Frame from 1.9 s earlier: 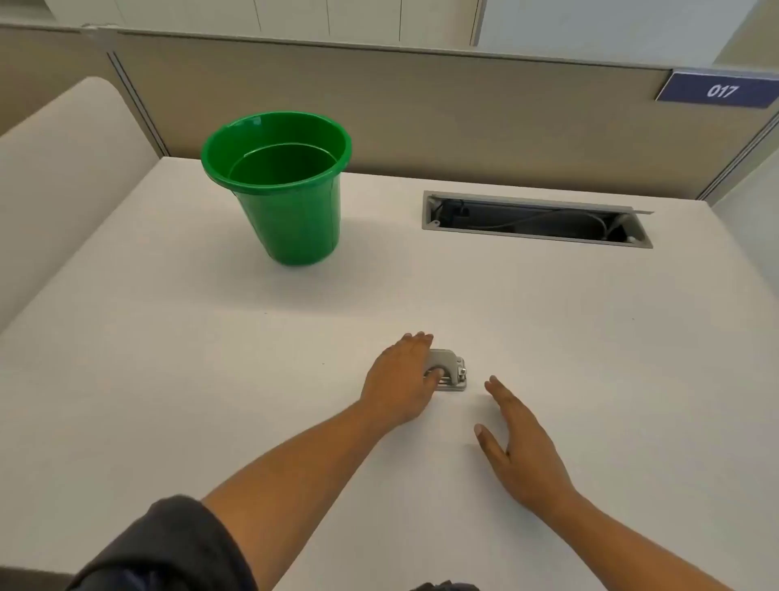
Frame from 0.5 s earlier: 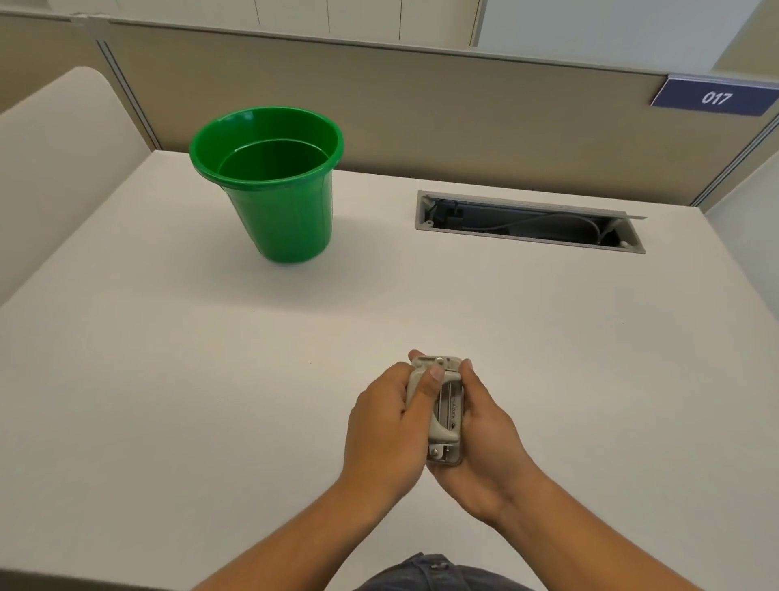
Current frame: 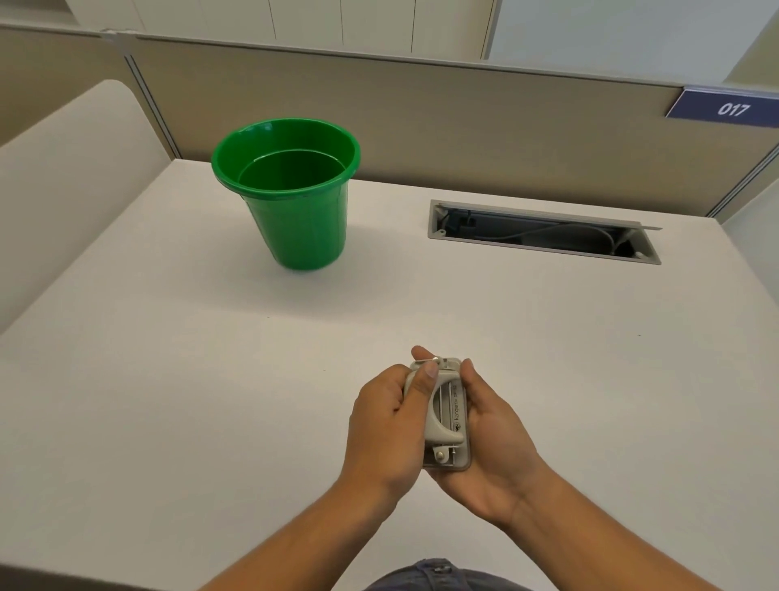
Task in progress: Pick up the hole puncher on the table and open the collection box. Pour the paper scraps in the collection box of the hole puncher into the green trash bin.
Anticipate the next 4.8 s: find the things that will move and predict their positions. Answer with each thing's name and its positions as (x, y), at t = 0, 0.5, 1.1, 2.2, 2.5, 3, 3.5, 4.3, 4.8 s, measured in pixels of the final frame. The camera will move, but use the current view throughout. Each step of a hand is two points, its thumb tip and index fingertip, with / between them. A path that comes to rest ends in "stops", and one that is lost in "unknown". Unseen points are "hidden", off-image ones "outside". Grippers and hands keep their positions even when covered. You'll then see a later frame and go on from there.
grey metal hole puncher: (443, 413) (417, 376) (416, 375) (417, 379) (416, 381) (401, 374) (371, 363) (320, 324) (271, 312)
clear plastic collection box: hidden hidden hidden hidden hidden (433, 376) (433, 370) (401, 254) (274, 114)
white paper scraps: hidden hidden hidden hidden hidden (431, 369) (426, 371) (393, 257) (293, 149)
left hand: (432, 357)/(440, 401) (401, 320)/(398, 368) (396, 317)/(395, 365) (393, 326)/(403, 369) (386, 330)/(415, 357) (361, 322)/(402, 330) (345, 322)/(379, 332) (296, 297)/(327, 303) (234, 285)/(263, 301)
right hand: (460, 360)/(417, 352) (438, 398)/(401, 373) (432, 432)/(391, 383) (417, 372)/(384, 373) (432, 357)/(386, 356) (434, 355)/(386, 351) (447, 344)/(401, 348) (418, 232)/(367, 239) (272, 105)/(272, 111)

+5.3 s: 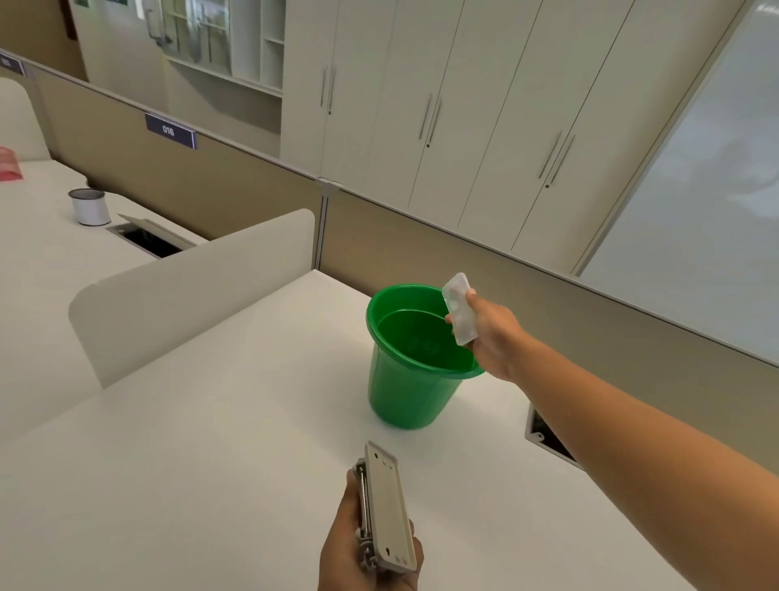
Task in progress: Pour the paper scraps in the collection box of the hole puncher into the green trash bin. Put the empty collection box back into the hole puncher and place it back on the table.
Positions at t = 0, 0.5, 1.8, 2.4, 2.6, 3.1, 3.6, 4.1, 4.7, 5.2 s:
grey metal hole puncher: (383, 508) (429, 526) outside outside outside outside outside outside outside outside
clear plastic collection box: (460, 310) (528, 383) outside hidden hidden hidden hidden hidden hidden hidden
left hand: (359, 459)/(391, 491) (405, 477)/(443, 498) outside outside outside outside outside outside outside outside
right hand: (466, 293)/(454, 305) (555, 377)/(510, 367) outside outside outside outside outside outside outside outside

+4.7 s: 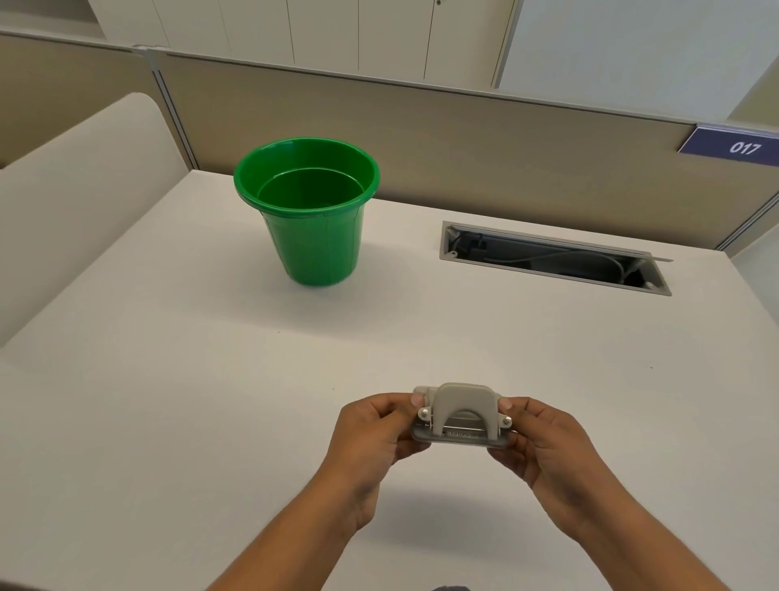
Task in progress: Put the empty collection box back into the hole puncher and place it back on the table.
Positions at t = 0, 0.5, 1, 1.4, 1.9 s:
grey metal hole puncher: (461, 416) (442, 431) (428, 411) stops
left hand: (420, 392)/(436, 405) (407, 413)/(416, 430) (398, 399)/(400, 409) (398, 387)/(403, 414) (405, 393)/(408, 401)
right hand: (496, 402)/(485, 412) (471, 416)/(468, 427) (459, 400)/(453, 404) stops

